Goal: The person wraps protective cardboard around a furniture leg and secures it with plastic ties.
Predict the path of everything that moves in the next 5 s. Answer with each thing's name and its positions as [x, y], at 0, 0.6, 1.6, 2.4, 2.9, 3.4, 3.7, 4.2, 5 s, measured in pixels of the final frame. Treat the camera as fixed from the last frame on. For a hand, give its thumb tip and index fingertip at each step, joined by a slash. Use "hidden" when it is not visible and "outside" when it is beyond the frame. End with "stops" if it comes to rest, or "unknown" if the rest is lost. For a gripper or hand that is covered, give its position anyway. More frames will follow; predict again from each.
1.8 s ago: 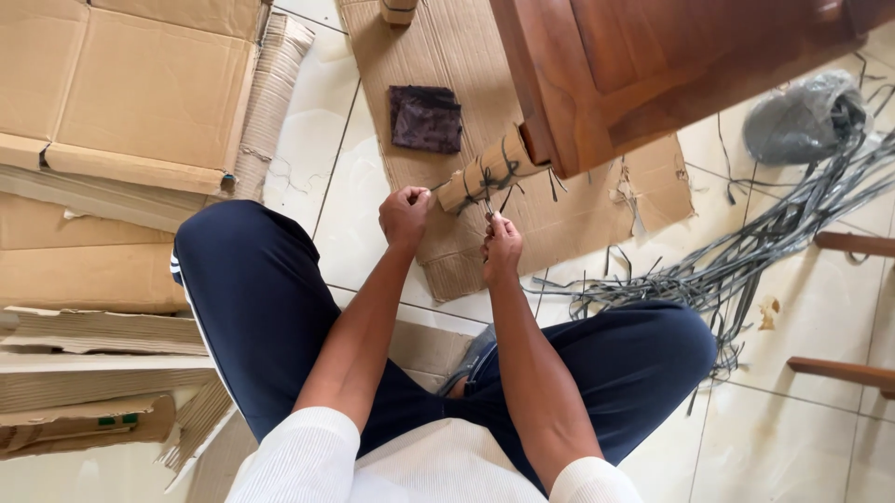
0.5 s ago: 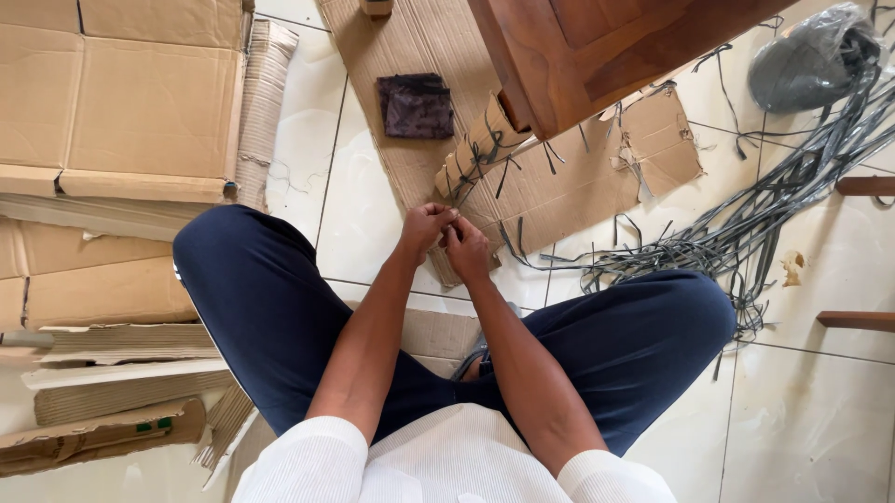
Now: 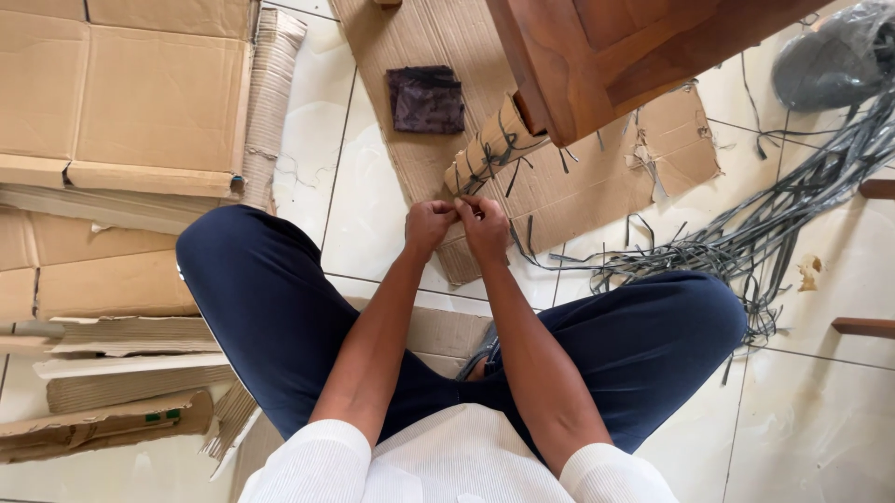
left hand: [457, 212]/[456, 211] [445, 209]/[443, 203] [447, 193]/[450, 195] [454, 206]/[454, 191] [447, 195]/[447, 191] [440, 187]/[437, 186] [438, 185]/[436, 184] [446, 198]/[451, 187] [455, 199]/[450, 196]
right hand: [462, 200]/[467, 199] [462, 201]/[460, 194] [458, 198]/[462, 198] [461, 198]/[464, 196] [472, 200]/[473, 192] [480, 200]/[477, 192] stops

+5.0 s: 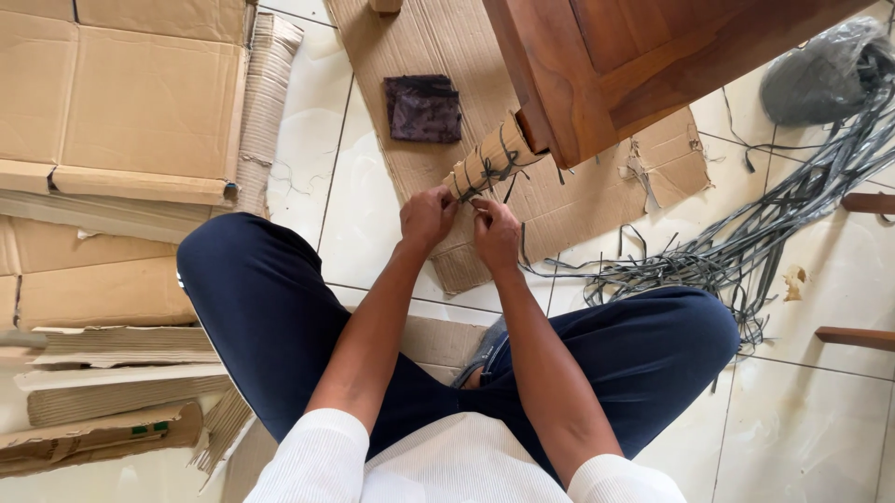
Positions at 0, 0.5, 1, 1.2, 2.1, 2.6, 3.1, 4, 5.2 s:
left hand: [455, 205]/[451, 202] [457, 205]/[455, 203] [454, 193]/[451, 189] [455, 196]/[459, 189] [455, 185]/[453, 196] [461, 190]/[461, 201] [461, 190]/[462, 196] [461, 187]/[462, 193] [457, 202]/[457, 192]

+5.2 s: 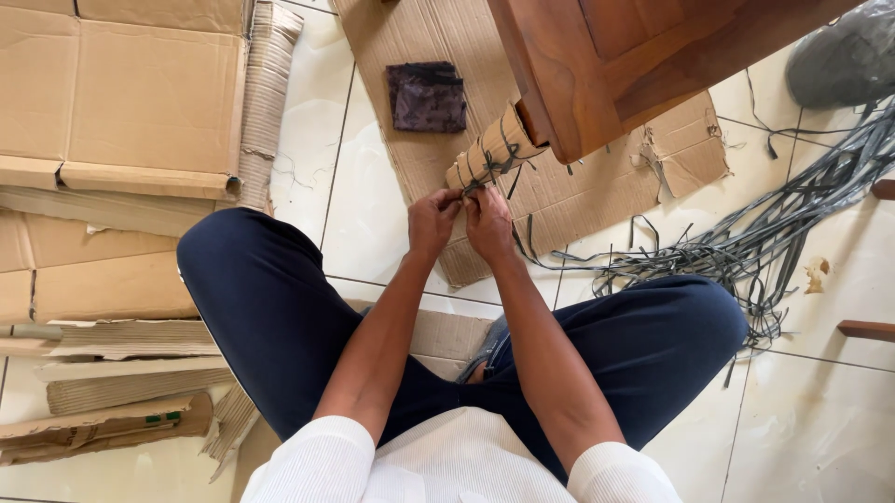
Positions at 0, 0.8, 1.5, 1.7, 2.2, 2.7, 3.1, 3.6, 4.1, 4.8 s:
long grey plastic strip: [554, 267] [554, 267] [554, 267] [554, 267] [554, 267] [554, 267] [554, 267] [566, 276] [586, 284] [552, 275]
left hand: [457, 201]/[457, 191] [458, 194]/[458, 186] [463, 195]/[463, 199] [467, 198]/[468, 200] [462, 194]/[461, 197] [466, 223]/[456, 224] [485, 250]/[476, 248] [493, 256]/[498, 255] [502, 264]/[502, 262] [503, 238]/[502, 241]
right hand: [469, 200]/[470, 195] [468, 203]/[474, 199] [474, 208]/[481, 208] [473, 207]/[477, 207] [464, 213]/[468, 213] [465, 244]/[469, 243] [489, 252]/[491, 250] [553, 260]/[556, 260] [590, 287]/[596, 283] [512, 267]/[516, 261]

